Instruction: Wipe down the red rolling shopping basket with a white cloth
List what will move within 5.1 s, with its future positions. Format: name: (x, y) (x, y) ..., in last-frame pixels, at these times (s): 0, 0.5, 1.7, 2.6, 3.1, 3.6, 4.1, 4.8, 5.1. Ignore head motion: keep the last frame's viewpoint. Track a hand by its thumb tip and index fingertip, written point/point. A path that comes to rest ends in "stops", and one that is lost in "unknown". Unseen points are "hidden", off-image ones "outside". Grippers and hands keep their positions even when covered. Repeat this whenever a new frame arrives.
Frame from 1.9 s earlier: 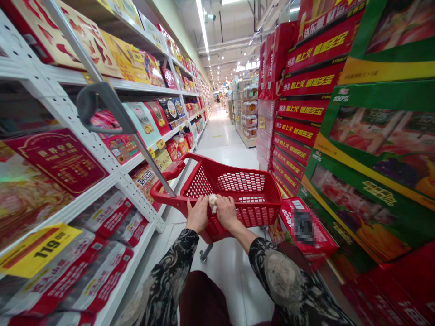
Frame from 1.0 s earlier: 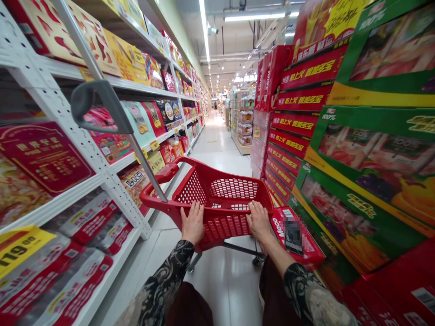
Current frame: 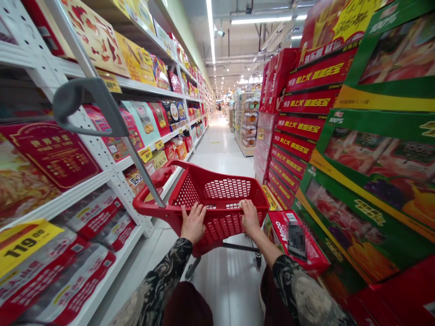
red rolling shopping basket: (209, 205) (218, 202) (212, 206) (225, 217) (224, 215) (223, 213) (226, 214) stops
white cloth: (242, 204) (242, 201) (205, 202) (178, 151) (194, 204) (210, 223) (208, 214) (209, 214) (214, 222)
left hand: (203, 223)/(208, 207) (214, 224)/(219, 207) (180, 224)/(180, 206) (195, 226)/(192, 204) (195, 231)/(192, 209) stops
right hand: (247, 215)/(241, 202) (250, 208)/(242, 198) (213, 210)/(204, 199) (191, 166)/(171, 153) (202, 213)/(190, 205) (216, 239)/(206, 231) (208, 231)/(203, 219) (209, 232)/(203, 220) (215, 229)/(214, 214)

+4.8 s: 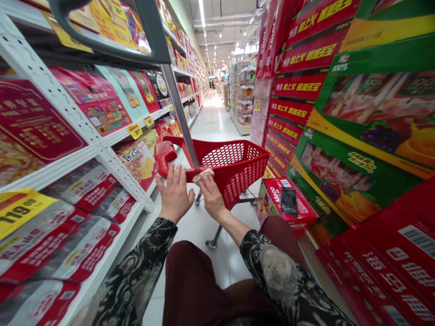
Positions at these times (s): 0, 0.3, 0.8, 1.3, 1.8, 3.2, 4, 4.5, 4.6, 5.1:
red rolling shopping basket: (217, 168) (219, 171) (217, 178) (217, 177) (217, 177) (213, 181) (214, 180) (215, 182) (213, 182) (219, 180)
white cloth: (203, 176) (208, 182) (207, 183) (210, 208) (202, 179) (199, 183) (203, 194) (201, 183) (204, 189) (198, 175)
left hand: (192, 190)/(186, 167) (191, 190)/(186, 168) (196, 200)/(195, 178) (218, 206)/(223, 198) (197, 212)/(201, 193) (188, 196)/(190, 173) (192, 201)/(196, 180) (191, 197)/(195, 174) (190, 199)/(194, 176) (191, 192)/(192, 169)
right hand: (204, 193)/(197, 182) (210, 188)/(207, 174) (213, 192)/(209, 177) (211, 219)/(211, 197) (207, 189)/(200, 179) (203, 196)/(195, 186) (208, 207)/(199, 197) (205, 193)/(198, 181) (208, 200)/(201, 189) (201, 187)/(196, 175)

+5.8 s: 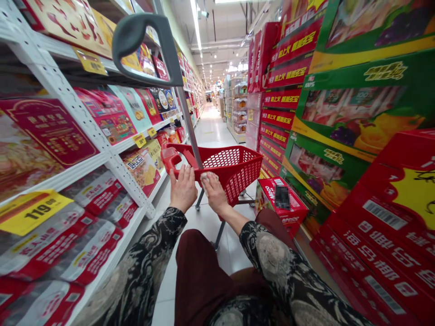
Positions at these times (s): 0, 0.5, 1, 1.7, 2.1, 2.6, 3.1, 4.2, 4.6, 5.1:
red rolling shopping basket: (219, 170) (218, 171) (218, 172) (217, 177) (215, 178) (213, 178) (211, 178) (218, 181) stops
white cloth: (205, 177) (204, 170) (196, 142) (195, 152) (183, 108) (203, 153) (217, 175) (226, 174) (237, 172) (226, 172)
left hand: (194, 185)/(194, 167) (198, 188)/(198, 170) (191, 181)/(189, 171) (197, 186)/(196, 177) (199, 188)/(198, 178) (208, 187)/(206, 174) (207, 186)/(203, 173) (221, 176)/(211, 164) (224, 179)/(213, 164) (210, 178)/(200, 165)
right hand: (208, 189)/(203, 180) (207, 179)/(203, 167) (200, 153)/(195, 137) (202, 162)/(189, 153) (192, 121)/(174, 104) (211, 163)/(199, 153) (219, 177)/(211, 170) (228, 178)/(221, 170) (238, 177)/(229, 171) (226, 176)/(222, 164)

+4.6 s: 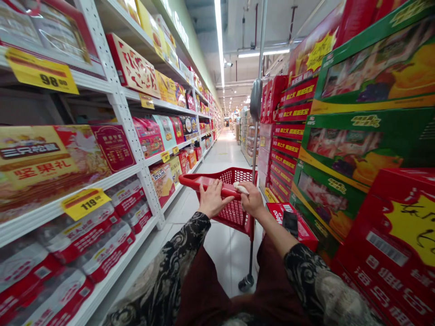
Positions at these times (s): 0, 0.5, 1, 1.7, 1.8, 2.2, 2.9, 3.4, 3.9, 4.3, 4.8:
red rolling shopping basket: (226, 195) (226, 193) (228, 191) (225, 191) (225, 191) (226, 191) (227, 189) (229, 192) (233, 186) (233, 179) (234, 172)
white cloth: (243, 189) (233, 188) (245, 182) (225, 180) (224, 182) (233, 180) (220, 182) (239, 183) (234, 178) (236, 175) (232, 170)
left hand: (231, 194)/(224, 181) (220, 192)/(213, 181) (224, 194)/(221, 181) (222, 193)/(222, 178) (220, 194)/(221, 178) (221, 193)/(222, 179) (218, 184)/(221, 176) (239, 187)/(238, 177) (233, 180)/(235, 174) (236, 176)/(237, 171) (232, 171)/(232, 167)
right hand: (243, 193)/(236, 187) (233, 192)/(231, 182) (243, 189)/(241, 179) (228, 187)/(224, 175) (227, 190)/(221, 177) (236, 188)/(234, 172) (245, 180)/(241, 176) (246, 183)/(243, 183) (244, 179)/(243, 171) (241, 176)/(240, 170) (241, 174)/(239, 168)

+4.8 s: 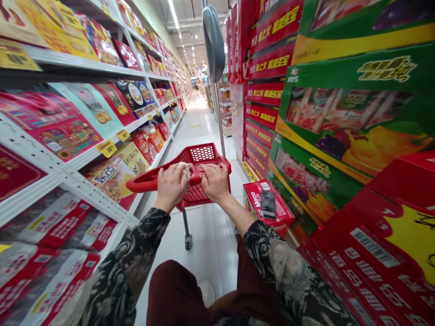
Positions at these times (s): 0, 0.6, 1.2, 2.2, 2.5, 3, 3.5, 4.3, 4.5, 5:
red rolling shopping basket: (192, 174) (194, 166) (195, 166) (198, 168) (196, 164) stops
white cloth: (188, 170) (196, 165) (195, 167) (162, 175) (178, 171) (186, 168) (210, 161) (210, 163) (208, 165) (177, 170)
left hand: (187, 173)/(189, 165) (195, 172)/(197, 163) (194, 170)/(196, 162) (159, 174)/(161, 168) (178, 176)/(178, 167) (188, 173)/(189, 163) (210, 164)/(211, 158) (209, 170)/(211, 159) (207, 170)/(209, 159) (179, 174)/(178, 163)
right hand: (202, 175)/(199, 166) (211, 168)/(207, 162) (203, 169)/(200, 162) (265, 199)/(263, 191) (204, 181)/(199, 171) (192, 171)/(190, 161) (217, 166)/(215, 153) (220, 163)/(219, 150) stops

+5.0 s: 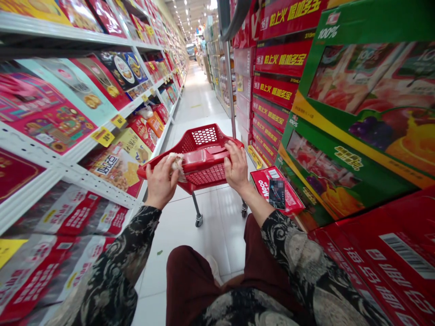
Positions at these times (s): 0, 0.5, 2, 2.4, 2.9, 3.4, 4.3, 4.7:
red rolling shopping basket: (198, 158) (198, 156) (198, 158) (197, 158) (196, 158) (197, 156) (191, 158) (189, 159)
white cloth: (177, 166) (203, 159) (170, 164) (158, 168) (199, 158) (177, 161) (204, 157) (236, 143)
left hand: (180, 170)/(178, 157) (202, 165)/(203, 153) (170, 167)/(169, 157) (157, 170)/(157, 160) (198, 163)/(196, 150) (167, 152)/(173, 144) (184, 169)/(182, 156) (182, 170)/(180, 157)
right hand: (227, 158)/(224, 144) (227, 159)/(225, 145) (202, 169)/(196, 157) (205, 170)/(198, 158) (206, 166)/(201, 151) (171, 168)/(171, 157) (203, 169)/(198, 154) (241, 153)/(232, 147)

